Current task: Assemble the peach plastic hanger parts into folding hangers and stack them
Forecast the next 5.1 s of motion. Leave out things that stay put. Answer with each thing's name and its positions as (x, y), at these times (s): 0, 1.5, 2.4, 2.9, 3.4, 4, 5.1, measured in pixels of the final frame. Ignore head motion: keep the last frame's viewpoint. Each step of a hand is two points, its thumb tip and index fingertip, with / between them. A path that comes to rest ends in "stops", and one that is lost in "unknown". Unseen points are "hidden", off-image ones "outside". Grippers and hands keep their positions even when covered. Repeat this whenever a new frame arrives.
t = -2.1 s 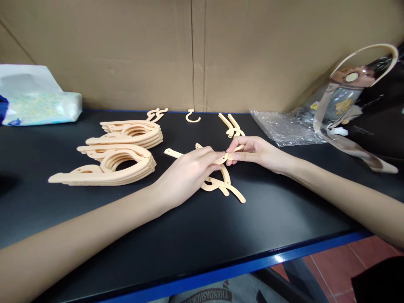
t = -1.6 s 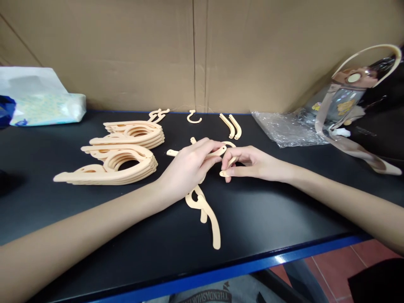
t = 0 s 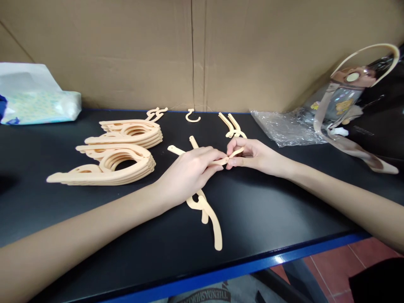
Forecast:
peach hanger hook with attached arm: (213, 162) (194, 170) (199, 179) (200, 176) (201, 175) (202, 173) (217, 155)
peach curved inner hanger arm: (239, 151) (232, 162) (234, 161) (235, 161) (236, 162) (236, 159) (247, 146)
left hand: (220, 163)/(227, 165) (209, 148)/(207, 157) (216, 160)/(216, 168) (217, 158)/(210, 164) (219, 158)/(208, 164) (220, 154)/(210, 162) (204, 152)/(208, 154)
right hand: (226, 164)/(229, 157) (221, 166)/(224, 166) (221, 171)/(224, 168) (221, 170)/(224, 168) (221, 167)/(226, 168) (219, 164)/(225, 166) (233, 145)/(237, 147)

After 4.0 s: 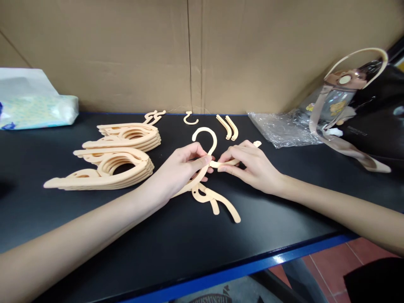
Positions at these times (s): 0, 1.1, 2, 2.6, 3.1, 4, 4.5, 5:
peach hanger hook with attached arm: (200, 176) (215, 157) (217, 163) (217, 163) (213, 168) (212, 172) (210, 177) (209, 179)
peach curved inner hanger arm: (233, 162) (245, 148) (248, 144) (248, 144) (250, 144) (250, 145) (246, 149) (245, 150)
peach notched outer hanger arm: (217, 197) (217, 197) (221, 200) (199, 186) (186, 171) (191, 174) (192, 186) (193, 188)
left hand: (218, 157)/(208, 165) (202, 155)/(206, 157) (198, 207)/(203, 208) (202, 166)/(197, 176) (199, 166)/(186, 187) (194, 177)/(177, 198) (209, 193)/(179, 200) (201, 188)/(181, 199)
right hand: (217, 166)/(223, 168) (231, 147)/(235, 149) (218, 210)/(224, 201) (216, 219)/(222, 212) (217, 175)/(208, 168) (215, 173)/(212, 174) (214, 180)/(210, 180) (214, 181)/(208, 182)

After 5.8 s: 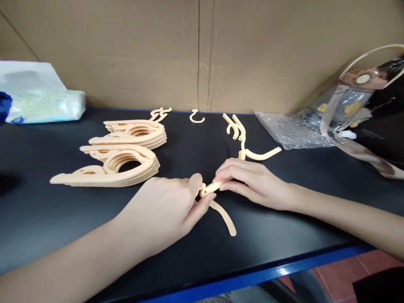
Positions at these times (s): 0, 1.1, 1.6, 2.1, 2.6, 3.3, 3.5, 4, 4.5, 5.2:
peach hanger hook with attached arm: (217, 184) (233, 182) (240, 176) (234, 176) (224, 170) (218, 162) (207, 156) (202, 160) (197, 159) (191, 163)
peach curved inner hanger arm: (262, 157) (262, 153) (258, 155) (254, 158) (253, 159) (247, 164) (225, 164) (216, 174) (222, 177) (231, 178)
peach notched outer hanger arm: (201, 189) (164, 181) (165, 174) (212, 183) (201, 168) (188, 152) (203, 138) (211, 142) (205, 142) (202, 142)
peach notched outer hanger arm: (218, 208) (218, 208) (218, 208) (218, 208) (218, 208) (218, 208) (218, 208) (218, 208) (255, 192) (260, 176)
left hand: (207, 192)/(191, 206) (206, 202)/(209, 204) (205, 188)/(220, 183) (205, 184)/(222, 181) (194, 176)/(210, 169) (205, 176)/(208, 168) (207, 175)/(206, 166) (212, 178)/(205, 165) (197, 168)/(192, 167) (236, 181)/(235, 185)
right hand: (221, 186)/(217, 189) (234, 184)/(231, 187) (235, 177)/(231, 168) (234, 173)/(228, 157) (236, 169)/(229, 169) (231, 162)/(229, 162) (228, 170)/(218, 170) (223, 196)/(224, 186) (260, 185)/(260, 193) (257, 183)/(261, 184)

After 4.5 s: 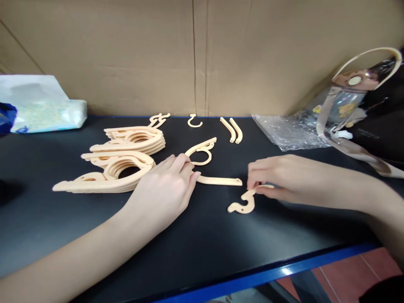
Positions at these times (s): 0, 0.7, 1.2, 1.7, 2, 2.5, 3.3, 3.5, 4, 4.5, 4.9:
peach hanger hook with attached arm: (194, 164) (188, 168) (183, 167) (183, 167) (182, 167) (183, 167) (183, 166) stops
peach curved inner hanger arm: (219, 181) (227, 181) (223, 179) (223, 180) (223, 180) (223, 181) (223, 180) stops
peach notched outer hanger arm: (202, 146) (199, 147) (196, 145) (196, 144) (196, 144) (196, 144) (195, 141) (195, 141) (193, 139) stops
peach notched outer hanger arm: (251, 194) (256, 179) (253, 172) (252, 174) (252, 177) (251, 181) (244, 180) (246, 181) (254, 174) (247, 176) (242, 179)
left hand: (194, 172)/(190, 172) (232, 184)/(232, 188) (231, 181)/(238, 175) (231, 182)/(238, 182) (231, 181)/(237, 179) (230, 182)/(235, 184) (229, 183)/(236, 181) (228, 183)/(235, 183) (227, 180)/(235, 178) (228, 182)/(238, 177) (231, 180)/(236, 184)
right hand: (257, 187)/(257, 196) (253, 186)/(258, 186) (245, 182)/(246, 183) (244, 184)/(247, 185) (243, 183)/(247, 186) (241, 186)/(247, 190) (240, 184)/(246, 188) (240, 185)/(246, 190) (241, 182)/(250, 188) (239, 181)/(251, 191) (235, 181)/(250, 193)

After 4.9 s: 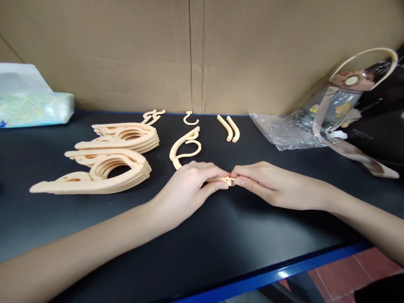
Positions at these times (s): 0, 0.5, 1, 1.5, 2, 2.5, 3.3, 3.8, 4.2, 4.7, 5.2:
peach hanger hook with attached arm: (177, 162) (179, 162) (182, 148) (205, 161) (213, 194) (220, 210) (227, 212) (227, 211) (229, 213) (233, 215) (233, 215)
peach curved inner hanger arm: (216, 179) (216, 179) (218, 181) (232, 199) (238, 189) (236, 190) (242, 177) stops
peach notched outer hanger arm: (187, 136) (187, 136) (184, 135) (193, 140) (205, 169) (203, 187) (206, 202) (206, 201) (213, 204) (218, 205) (217, 206)
peach notched outer hanger arm: (239, 179) (248, 181) (250, 180) (233, 186) (233, 164) (216, 172) (214, 184) (215, 184) hidden hidden hidden
left hand: (228, 181)/(233, 184) (227, 181)/(231, 185) (219, 169)/(222, 160) (204, 163)/(211, 159) (200, 172)/(221, 161) (216, 205)/(221, 172) (223, 209)/(223, 167) (215, 214)/(225, 167) (219, 210)/(230, 172) (226, 211)/(236, 172) (223, 212)/(235, 172)
right hand: (232, 182)/(247, 193) (234, 192)/(246, 194) (239, 194)/(243, 193) (235, 190)/(230, 185) (243, 168)/(231, 168) (229, 204)/(224, 176) (223, 201)/(218, 183) (219, 198)/(215, 193) (218, 195)/(220, 194) (218, 194)/(220, 196) (223, 211)/(222, 194)

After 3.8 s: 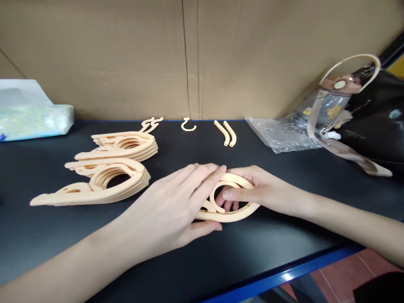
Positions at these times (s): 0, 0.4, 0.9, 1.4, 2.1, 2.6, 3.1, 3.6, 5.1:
peach hanger hook with attached arm: (227, 216) (229, 218) (233, 220) (234, 220) (235, 220) (233, 216) (134, 137) (132, 146) (131, 152)
peach curved inner hanger arm: (240, 180) (241, 182) (244, 182) (243, 182) (243, 183) (243, 180) (139, 121) (135, 131) (135, 133)
peach notched outer hanger arm: (206, 207) (212, 210) (218, 210) (217, 211) hidden hidden (104, 136) (101, 146) (99, 153)
peach notched outer hanger arm: (213, 189) hidden hidden hidden hidden hidden (106, 126) (103, 134) (104, 136)
left hand: (215, 220)/(222, 173) (218, 215)/(227, 177) (225, 217)/(233, 177) (222, 218)/(233, 178) (226, 214)/(234, 179) (222, 210)/(229, 176) (125, 142)/(118, 118) (119, 142)/(116, 124) (212, 237)/(226, 215)
right hand: (217, 204)/(214, 199) (216, 201)/(218, 200) (216, 200)/(219, 201) (222, 217)/(221, 199) (225, 223)/(226, 198) (224, 198)/(220, 187) (218, 188)/(216, 191) (218, 190)/(217, 194) (152, 124)/(135, 123)

